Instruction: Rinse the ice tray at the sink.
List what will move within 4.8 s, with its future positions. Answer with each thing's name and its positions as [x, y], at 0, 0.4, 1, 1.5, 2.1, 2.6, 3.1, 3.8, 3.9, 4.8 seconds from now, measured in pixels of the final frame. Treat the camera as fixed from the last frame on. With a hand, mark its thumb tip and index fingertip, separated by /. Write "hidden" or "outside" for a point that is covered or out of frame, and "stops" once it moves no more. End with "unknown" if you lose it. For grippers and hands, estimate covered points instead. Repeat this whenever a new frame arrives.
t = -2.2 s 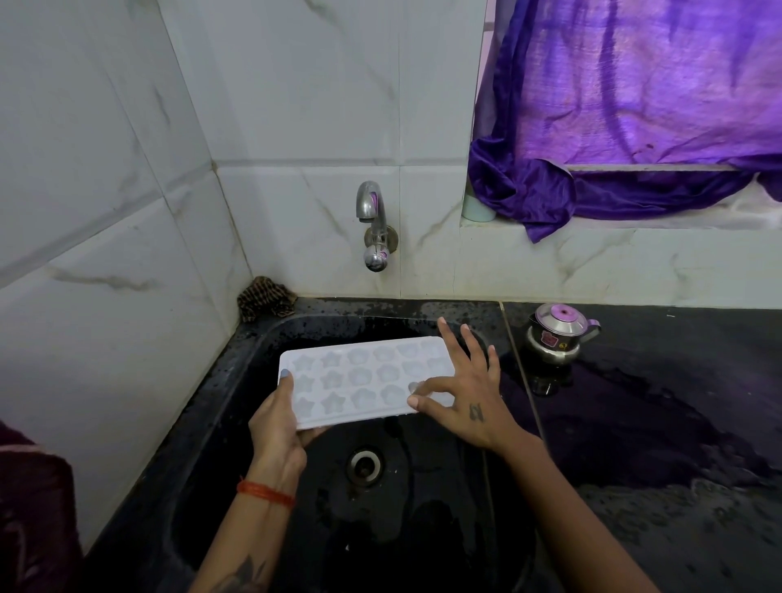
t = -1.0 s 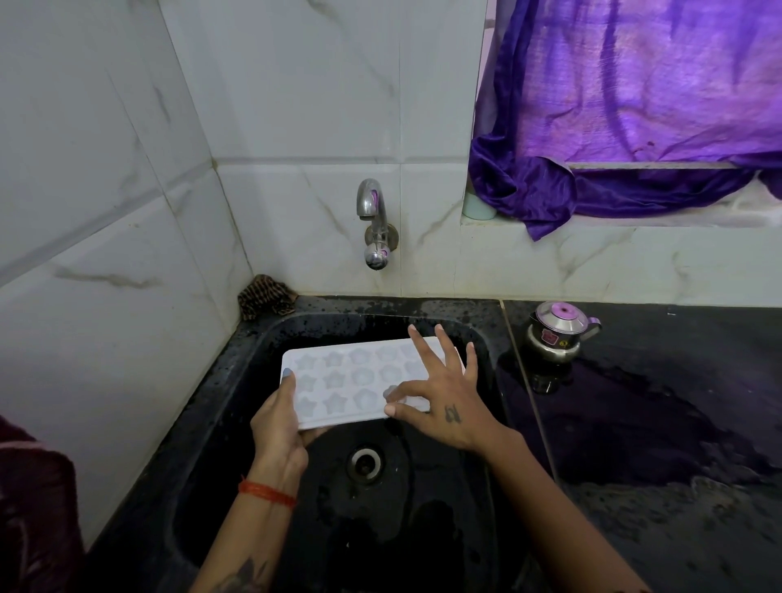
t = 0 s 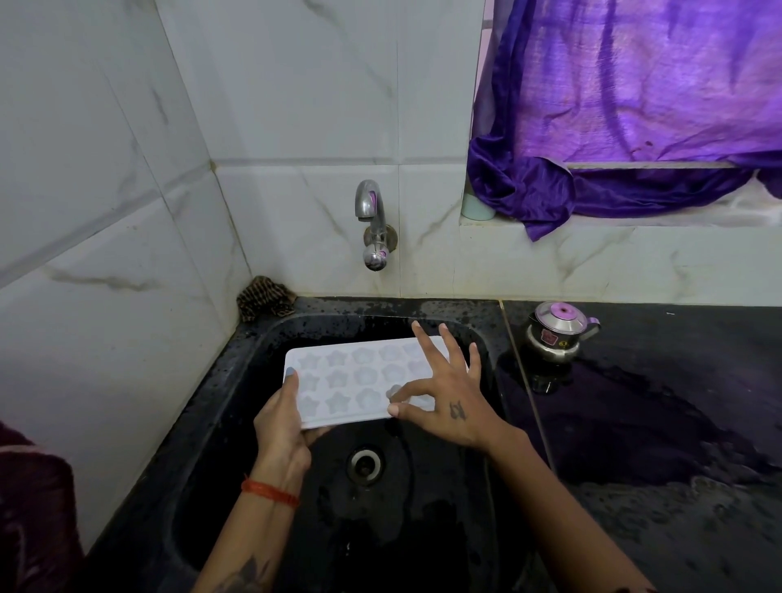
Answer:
white plastic ice tray: [379, 380] [380, 380] [380, 379] [383, 383] [385, 383] [387, 386] [385, 386] [391, 386] stops
left hand: [299, 364]/[309, 373] [297, 366]/[310, 373] [298, 364]/[311, 372] [302, 366]/[315, 374] [304, 365]/[316, 373] [306, 370]/[319, 378] [304, 369]/[317, 378] [311, 368]/[325, 378] stops
right hand: [388, 405]/[385, 400] [388, 404]/[399, 403] [361, 402]/[362, 400] [361, 406]/[367, 407] [364, 405]/[359, 400] [365, 410]/[374, 413] [363, 409]/[361, 405] [333, 414]/[341, 412] [334, 414]/[337, 410] [339, 413]/[344, 409]

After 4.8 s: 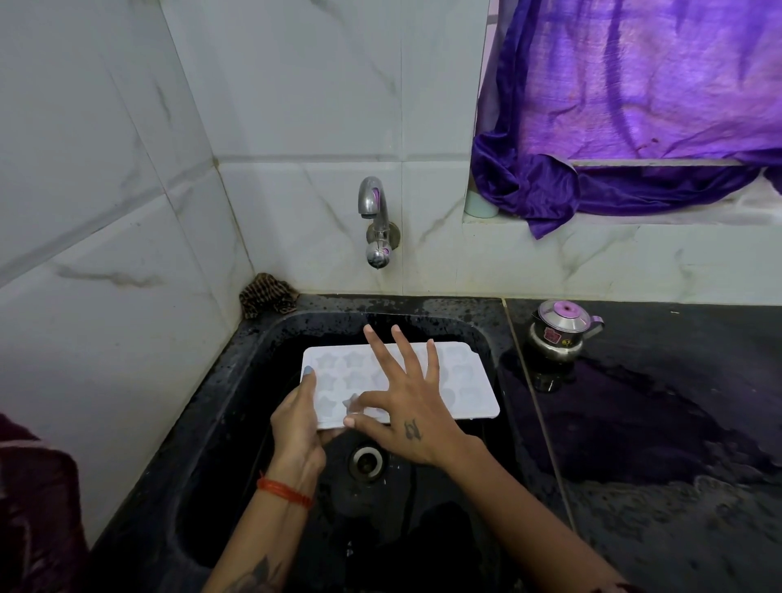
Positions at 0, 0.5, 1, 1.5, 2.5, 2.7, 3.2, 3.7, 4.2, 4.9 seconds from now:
white plastic ice tray: [397, 384] [398, 387] [399, 386] [404, 387] [398, 389] [397, 389] [395, 386] [386, 384] [375, 387] [376, 393]
left hand: [319, 365]/[332, 374] [318, 368]/[331, 377] [319, 368]/[334, 376] [322, 370]/[336, 380] [320, 375]/[334, 382] [318, 377]/[331, 383] [314, 374]/[329, 379] [299, 371]/[318, 381] [290, 371]/[311, 379] [288, 381]/[310, 387]
right hand: [342, 410]/[347, 406] [342, 418]/[356, 416] [324, 413]/[328, 405] [322, 415]/[322, 417] [378, 391]/[385, 342] [426, 372]/[462, 339] [357, 384]/[384, 340] [311, 424]/[304, 380] [387, 423]/[373, 383] [447, 382]/[449, 371]

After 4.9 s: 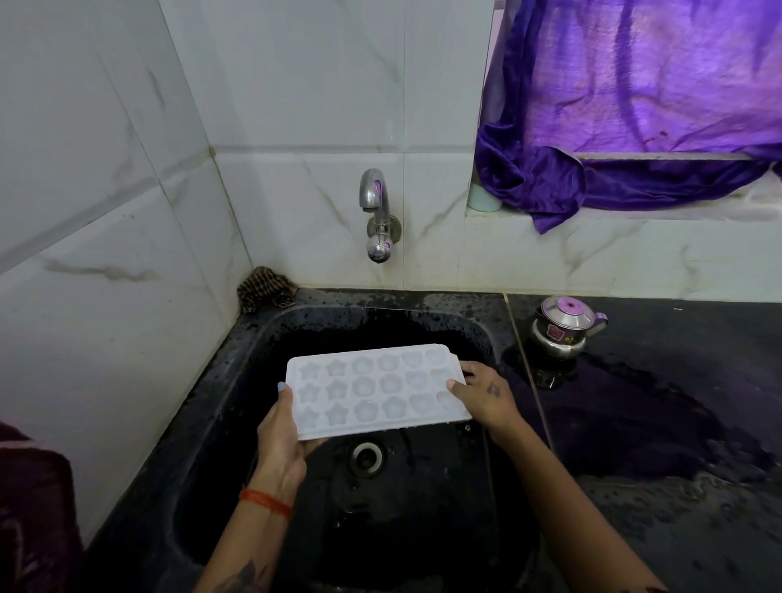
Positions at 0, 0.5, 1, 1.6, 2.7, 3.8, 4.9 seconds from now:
white plastic ice tray: [376, 390] [382, 411] [379, 409] [373, 406] [366, 405] [364, 406] [425, 430]
left hand: [287, 378]/[309, 384] [307, 419]/[313, 423] [308, 428]/[311, 431] [306, 433]/[308, 432] [307, 441]/[303, 442] [300, 429]/[293, 417] [347, 425]/[349, 419]
right hand: [449, 380]/[451, 368] [448, 391]/[453, 377] [443, 389]/[446, 371] [438, 383]/[438, 367] [432, 397]/[437, 394] [442, 388]/[449, 399] [501, 424]/[505, 409]

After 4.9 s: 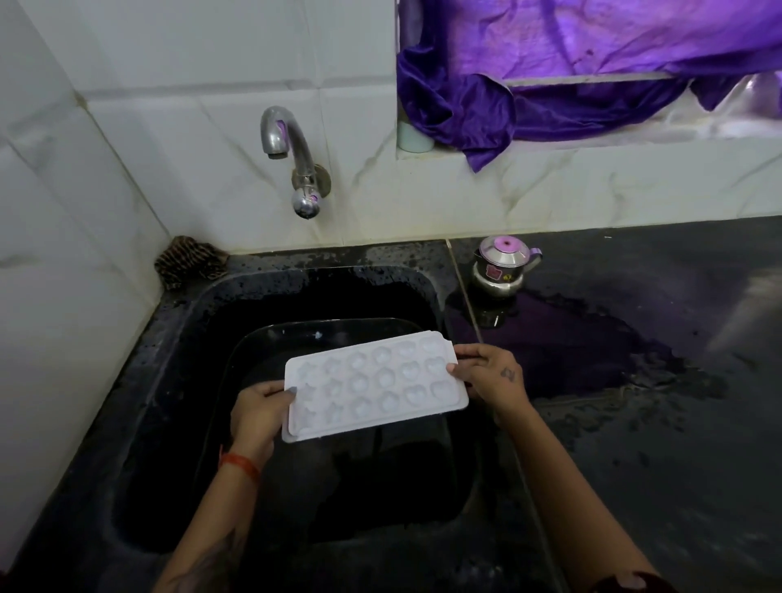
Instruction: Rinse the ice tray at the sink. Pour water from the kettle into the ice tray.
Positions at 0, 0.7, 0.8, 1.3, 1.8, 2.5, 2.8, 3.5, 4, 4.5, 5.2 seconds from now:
white plastic ice tray: [373, 385] [562, 384] [568, 390] stops
small steel kettle with lid: [501, 265] [501, 265] [501, 265] [501, 265] [501, 265] [505, 264] [516, 269] [556, 320] [569, 354] [568, 356] [563, 356]
left hand: [295, 392]/[296, 386] [478, 381]/[478, 377] [486, 385]/[483, 381] [483, 376]/[458, 367] [512, 304]/[474, 285] [533, 280]/[494, 258] [537, 275]/[504, 260] [575, 335]/[542, 316] [584, 363]/[565, 354] [584, 366]/[564, 361] [574, 367]/[552, 355]
right hand: [446, 369]/[450, 353] [628, 378]/[629, 363] [632, 383]/[633, 369] [630, 364]/[634, 362] [575, 297]/[584, 283] [519, 252]/[537, 262] [530, 256]/[547, 277] [579, 302]/[597, 322] [582, 327]/[608, 346] [568, 330]/[608, 349] [574, 332]/[607, 353]

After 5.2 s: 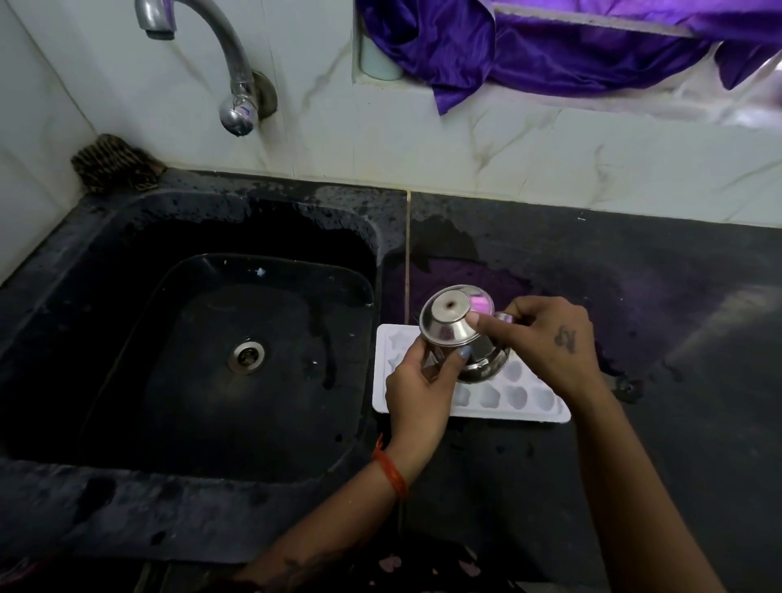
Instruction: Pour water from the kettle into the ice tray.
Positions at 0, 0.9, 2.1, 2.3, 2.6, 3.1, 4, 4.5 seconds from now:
small steel kettle with lid: [464, 333] [510, 339] [539, 340] [541, 338] [542, 337] [560, 340] [568, 343] [590, 344]
left hand: [468, 346]/[454, 330] [506, 349]/[498, 340] [536, 348]/[528, 340] [539, 348]/[536, 341] [539, 347]/[532, 339] [556, 352]/[549, 345] [573, 353]/[556, 349] [588, 357]/[571, 344]
right hand: [470, 308]/[503, 337] [503, 308]/[538, 328] [534, 308]/[569, 333] [536, 307]/[566, 328] [541, 309]/[570, 333] [562, 310]/[596, 339] [569, 311]/[597, 333] [599, 317]/[628, 343]

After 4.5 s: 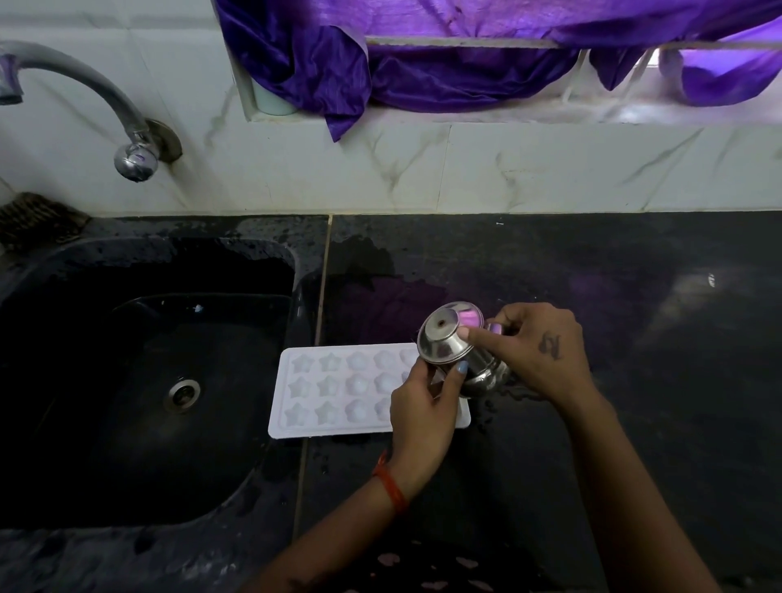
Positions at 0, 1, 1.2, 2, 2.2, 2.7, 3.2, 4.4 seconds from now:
small steel kettle with lid: [462, 348] [478, 349] [480, 347] [508, 353] [511, 353] [511, 351] [495, 343] [350, 375]
left hand: [463, 361]/[455, 349] [475, 361]/[474, 355] [480, 361]/[472, 348] [501, 367]/[502, 366] [504, 367]/[509, 364] [508, 360]/[506, 356] [493, 357]/[480, 339] [346, 387]/[348, 373]
right hand: [459, 321]/[493, 343] [470, 322]/[502, 341] [479, 323]/[510, 346] [498, 324]/[530, 345] [501, 321]/[529, 342] [505, 324]/[537, 346] [500, 320]/[526, 343] [326, 348]/[361, 355]

